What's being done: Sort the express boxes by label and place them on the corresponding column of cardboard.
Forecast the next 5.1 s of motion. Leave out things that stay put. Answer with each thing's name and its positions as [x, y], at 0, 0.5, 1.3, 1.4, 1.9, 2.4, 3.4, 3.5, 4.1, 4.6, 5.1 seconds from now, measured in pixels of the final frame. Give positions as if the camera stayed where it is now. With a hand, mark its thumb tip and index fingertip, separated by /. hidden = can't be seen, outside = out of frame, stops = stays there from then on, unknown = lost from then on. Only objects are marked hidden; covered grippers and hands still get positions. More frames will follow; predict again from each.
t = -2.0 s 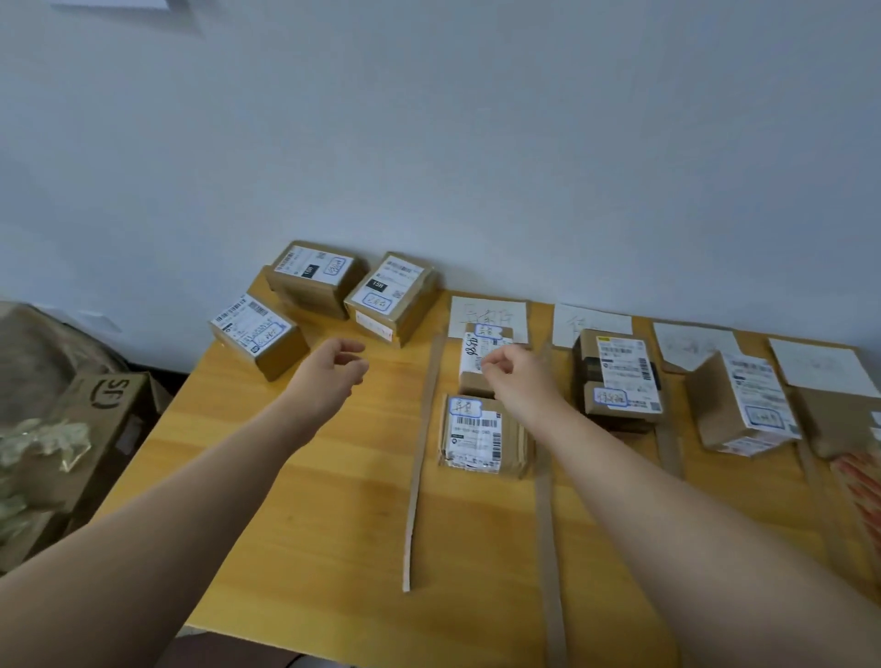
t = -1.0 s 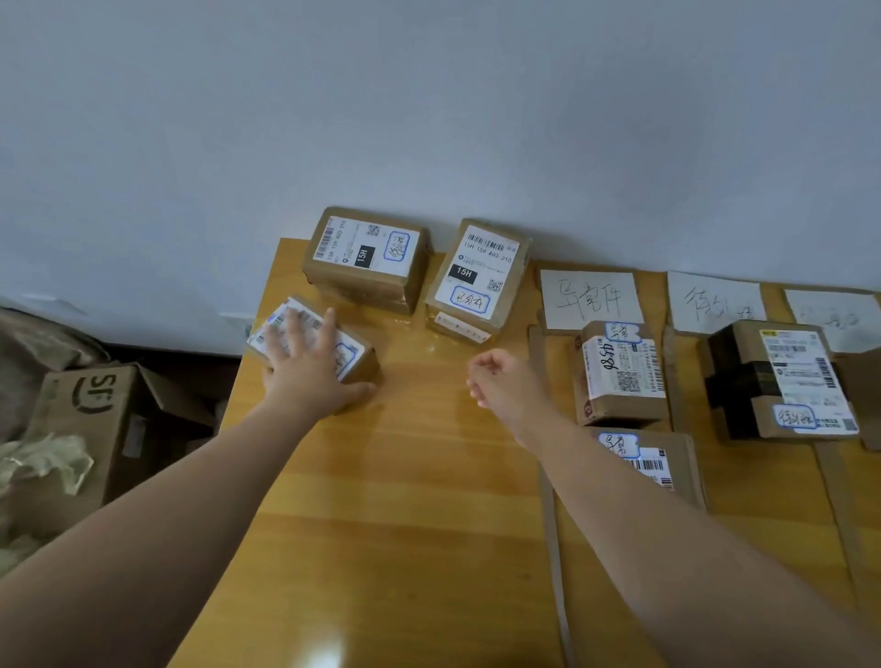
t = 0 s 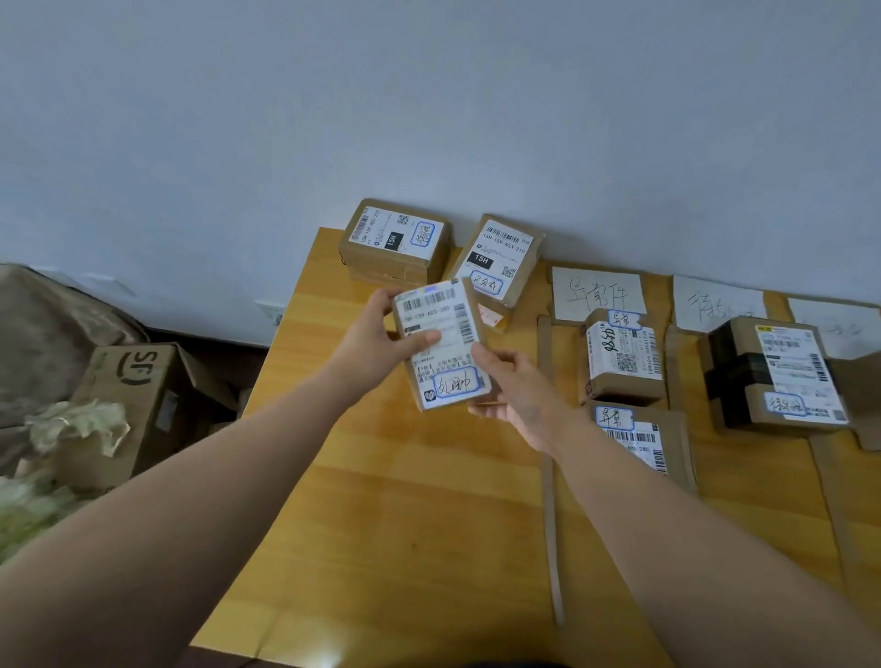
small cardboard box labeled 处理中: [442, 344] [494, 292] [717, 358] [780, 374] outside outside outside outside outside stops
left hand: [439, 336]/[414, 297] [470, 270]/[451, 247] [716, 330]/[663, 302] [782, 347]/[727, 320] outside outside outside outside/[879, 474] [867, 446]/[844, 432] [603, 362]/[575, 335] [467, 314]/[438, 289]
right hand: [467, 348]/[480, 354] [528, 309]/[513, 316] [759, 375]/[740, 355] [828, 388]/[803, 371] outside outside outside outside outside [705, 376]/[686, 359] [558, 341]/[551, 327]

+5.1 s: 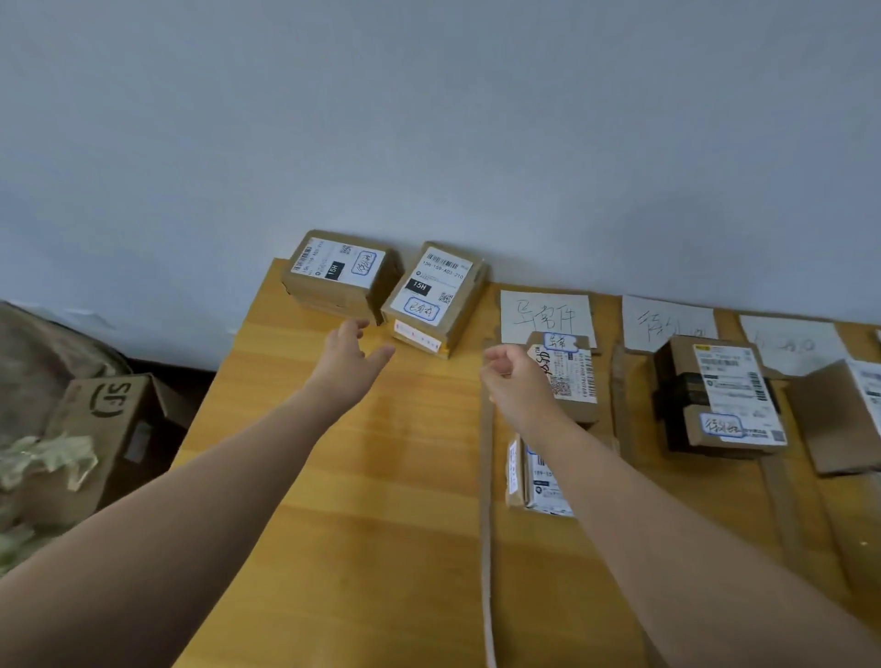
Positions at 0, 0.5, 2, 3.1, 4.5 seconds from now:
15H cardboard box labeled 已完成: [435, 296] [437, 295] [511, 233] outside outside
left hand: [392, 340]/[367, 315] [404, 292]/[390, 286] [436, 302]/[424, 301] outside outside
right hand: [486, 366]/[481, 351] [466, 324]/[478, 323] [532, 265]/[553, 243] outside outside

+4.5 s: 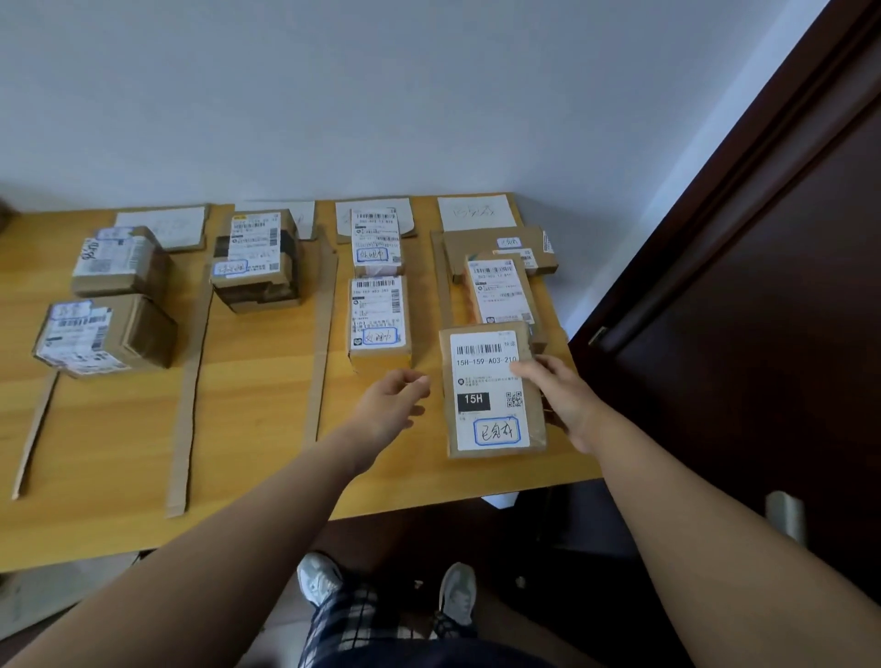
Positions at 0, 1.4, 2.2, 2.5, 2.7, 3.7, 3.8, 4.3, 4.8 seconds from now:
15H cardboard box labeled 已完成: [491, 388] [528, 400] [484, 386] stops
left hand: [425, 376]/[430, 380] [437, 378]/[441, 381] [64, 285]/[84, 284] outside outside outside outside outside outside
right hand: [508, 365]/[516, 360] [554, 369]/[566, 364] [206, 259]/[212, 265] [45, 241]/[51, 242] outside outside outside outside outside

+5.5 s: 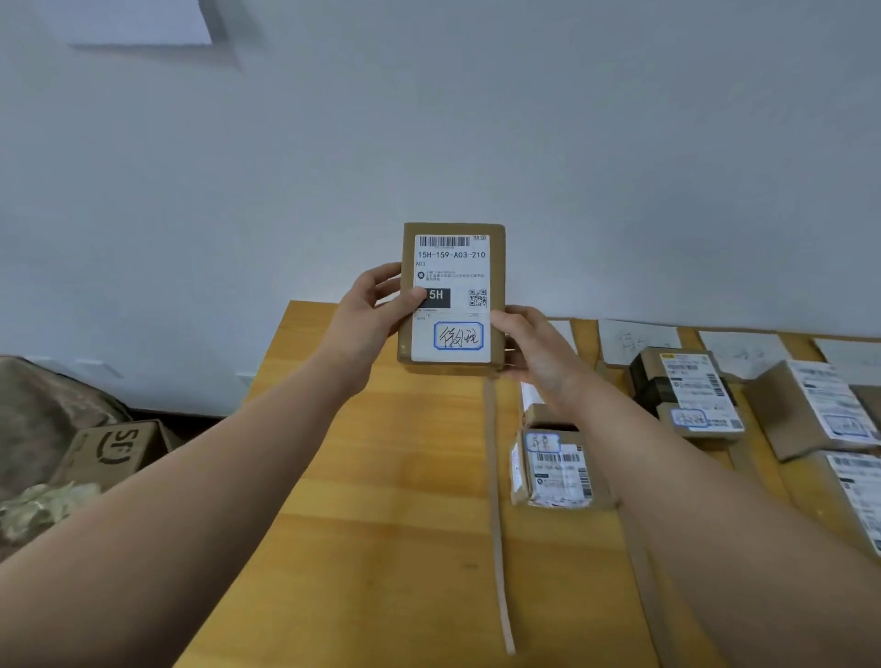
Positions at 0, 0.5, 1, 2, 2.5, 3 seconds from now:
15H cardboard box labeled 待处理: [453, 296] [490, 369] [603, 460] [705, 515] [710, 512] [703, 500]
left hand: [422, 292]/[408, 268] [463, 360]/[456, 365] [591, 462]/[569, 455] [641, 481]/[630, 469] [666, 502]/[653, 486] [661, 498]/[645, 485]
right hand: [485, 312]/[490, 311] [537, 380]/[531, 384] [651, 458]/[639, 453] [751, 504]/[752, 508] [750, 499]/[750, 507] [752, 483]/[760, 492]

